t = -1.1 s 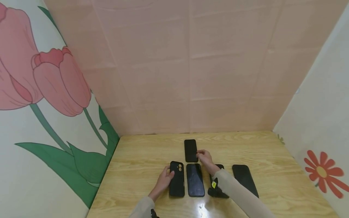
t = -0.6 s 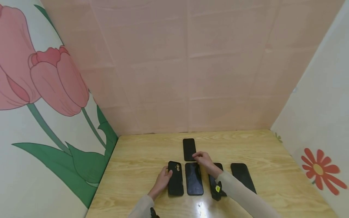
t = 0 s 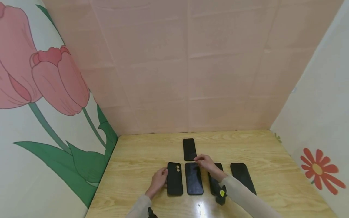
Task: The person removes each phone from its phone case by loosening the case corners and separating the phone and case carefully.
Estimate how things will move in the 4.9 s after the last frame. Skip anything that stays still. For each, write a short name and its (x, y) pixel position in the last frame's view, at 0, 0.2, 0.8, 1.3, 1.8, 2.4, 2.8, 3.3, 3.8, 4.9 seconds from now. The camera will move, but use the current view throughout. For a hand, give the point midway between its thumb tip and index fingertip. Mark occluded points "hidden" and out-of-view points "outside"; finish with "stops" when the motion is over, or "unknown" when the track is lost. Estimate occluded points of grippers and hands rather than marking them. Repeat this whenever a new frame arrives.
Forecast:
left hand: (174, 168) (173, 169) (170, 170) (174, 168) (177, 169) (177, 169) (177, 168) (177, 169) (178, 169) (181, 168)
right hand: (203, 161) (203, 162) (203, 162) (203, 164) (201, 168) (201, 169) (200, 167) (200, 165) (203, 162) (203, 158)

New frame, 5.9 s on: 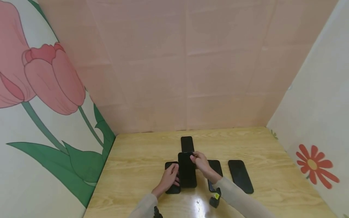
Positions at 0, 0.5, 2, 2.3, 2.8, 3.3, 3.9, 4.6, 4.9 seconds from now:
left hand: (186, 166) (188, 166) (193, 161) (194, 159) (191, 159) (191, 160) stops

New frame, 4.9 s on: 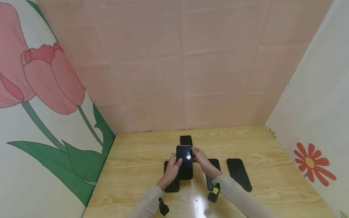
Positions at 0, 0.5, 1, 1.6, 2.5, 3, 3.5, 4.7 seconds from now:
black smartphone with silver edge: (184, 162) (184, 161) (183, 155) (183, 152) (184, 154) (183, 155) (180, 155) (181, 157)
black phone case: (184, 163) (184, 161) (183, 155) (183, 153) (184, 155) (183, 155) (180, 156) (181, 158)
left hand: (187, 157) (187, 156) (186, 150) (186, 149) (185, 150) (184, 151) stops
right hand: (197, 149) (198, 150) (196, 153) (197, 157) (200, 158) (198, 158) (194, 159) (196, 156)

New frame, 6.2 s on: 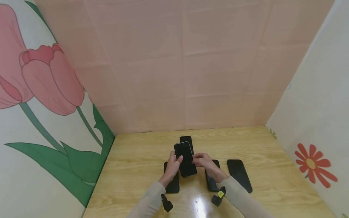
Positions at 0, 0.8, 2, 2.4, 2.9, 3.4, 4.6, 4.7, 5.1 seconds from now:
black smartphone with silver edge: (185, 159) (185, 158) (185, 158) (186, 159) (189, 158) (196, 153) (206, 144) stops
black phone case: (185, 160) (185, 160) (183, 160) (181, 162) (181, 164) (183, 166) (182, 169) stops
left hand: (187, 155) (186, 154) (186, 153) (185, 155) (186, 157) (185, 160) (184, 163) stops
right hand: (198, 159) (198, 159) (198, 160) (200, 161) (203, 162) (209, 157) (218, 146) (218, 146) (218, 149)

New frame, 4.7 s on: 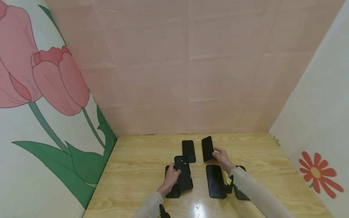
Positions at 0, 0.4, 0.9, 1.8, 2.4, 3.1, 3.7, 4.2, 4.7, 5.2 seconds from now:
black phone case: (184, 173) (184, 173) (184, 174) (184, 175) (184, 175) (186, 175) (192, 179) stops
left hand: (186, 167) (186, 168) (186, 168) (186, 168) (186, 168) (188, 169) (193, 169) (195, 171) (193, 175) (191, 174)
right hand: (220, 151) (220, 154) (220, 154) (223, 153) (224, 153) (225, 154) (223, 159) (222, 161) (222, 162) (225, 166)

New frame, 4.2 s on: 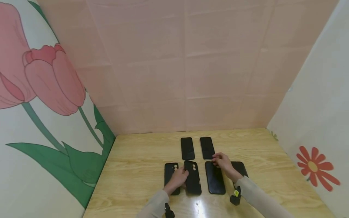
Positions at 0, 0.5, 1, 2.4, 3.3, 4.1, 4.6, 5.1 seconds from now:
right hand: (221, 158) (221, 159) (224, 163) (223, 168) (224, 161) (226, 159) (225, 156) (221, 155)

